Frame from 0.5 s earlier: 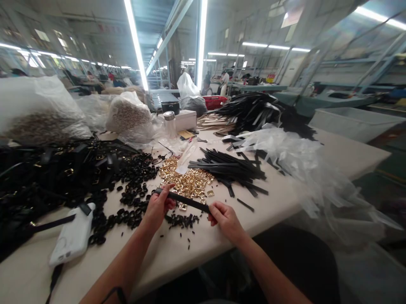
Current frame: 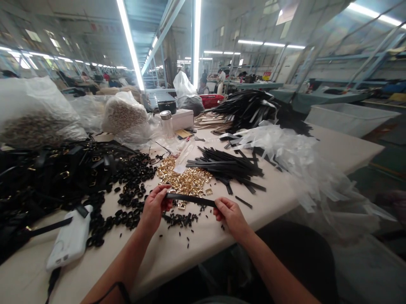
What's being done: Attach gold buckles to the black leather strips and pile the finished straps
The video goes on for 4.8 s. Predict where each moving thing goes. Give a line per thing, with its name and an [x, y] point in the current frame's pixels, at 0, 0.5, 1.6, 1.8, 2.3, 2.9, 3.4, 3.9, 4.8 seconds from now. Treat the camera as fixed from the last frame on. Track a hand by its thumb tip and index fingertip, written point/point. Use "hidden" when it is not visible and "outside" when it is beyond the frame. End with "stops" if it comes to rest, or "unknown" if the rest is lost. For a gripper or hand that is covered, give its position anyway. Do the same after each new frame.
black leather strip: [192, 199] [207, 197] [207, 212] [208, 213] [209, 215] [209, 215] [214, 220] [212, 221] [213, 213]
left hand: [168, 189]/[170, 187] [183, 200]/[187, 191] [187, 201]/[187, 195] [187, 202]/[188, 195] [196, 212]/[197, 207] [188, 205]/[189, 208] [182, 203]/[180, 221] [189, 209]/[187, 209] [191, 205]/[189, 190]
right hand: [215, 199]/[215, 209] [216, 194]/[213, 194] [198, 212]/[195, 204] [196, 212]/[194, 206] [197, 212]/[195, 213] [197, 212]/[197, 213] [201, 218]/[199, 219] [201, 216]/[204, 227] [193, 213]/[193, 210]

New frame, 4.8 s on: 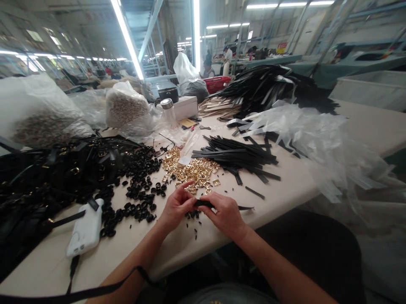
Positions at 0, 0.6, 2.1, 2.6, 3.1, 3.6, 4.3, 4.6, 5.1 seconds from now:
black leather strip: [221, 206] [229, 205] [232, 204] [229, 204] stops
small black keeper loop: hidden hidden [191, 188] [202, 196] [205, 200] stops
left hand: [197, 198]/[194, 182] [180, 187]/[181, 182] [191, 188]/[190, 184] [202, 195]/[200, 192] [206, 203]/[203, 198] stops
right hand: [199, 205]/[199, 202] [207, 200]/[210, 203] [208, 199]/[211, 199] [206, 200]/[209, 202] [206, 202]/[208, 205] [207, 201]/[209, 203] [208, 202]/[209, 204] [208, 202]/[209, 205] [212, 197]/[207, 189]

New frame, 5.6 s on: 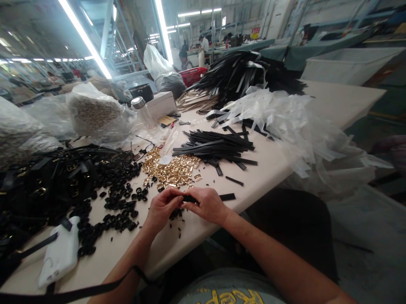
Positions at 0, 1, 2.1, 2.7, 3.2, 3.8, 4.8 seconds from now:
left hand: [183, 198]/[182, 196] [177, 191]/[176, 190] [175, 190]/[175, 188] [179, 193]/[179, 190] [180, 195]/[180, 192] [179, 195]/[180, 192] [182, 199]/[184, 197]
right hand: [182, 204]/[183, 196] [178, 198]/[179, 192] [183, 196]/[183, 196] [188, 190]/[189, 189] stops

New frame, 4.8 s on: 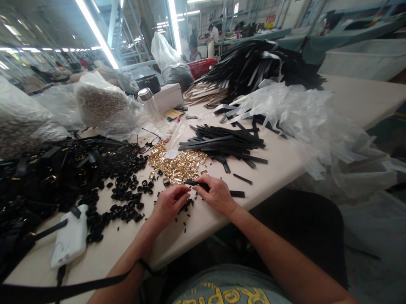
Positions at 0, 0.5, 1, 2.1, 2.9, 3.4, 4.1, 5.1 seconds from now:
small black keeper loop: hidden hidden hidden hidden hidden [145, 181] [186, 183] [185, 185]
left hand: [188, 195]/[190, 193] [189, 196]/[191, 195] [187, 193]/[189, 192] [181, 193]/[183, 191] [151, 182]/[153, 183] [146, 181]/[148, 179] [188, 185]/[186, 181] [186, 184]/[187, 181]

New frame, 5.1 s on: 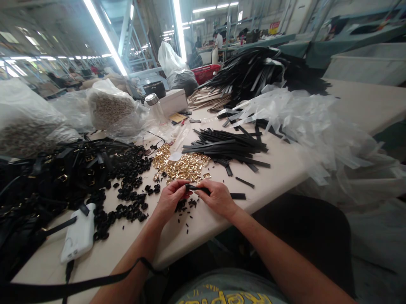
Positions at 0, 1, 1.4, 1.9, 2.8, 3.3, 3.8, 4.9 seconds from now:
small black keeper loop: [188, 187] [192, 189] hidden hidden hidden hidden [203, 217] [203, 217]
left hand: [189, 186]/[190, 183] [191, 188]/[192, 186] [193, 192]/[194, 189] [193, 193]/[195, 189] [193, 193]/[195, 189] stops

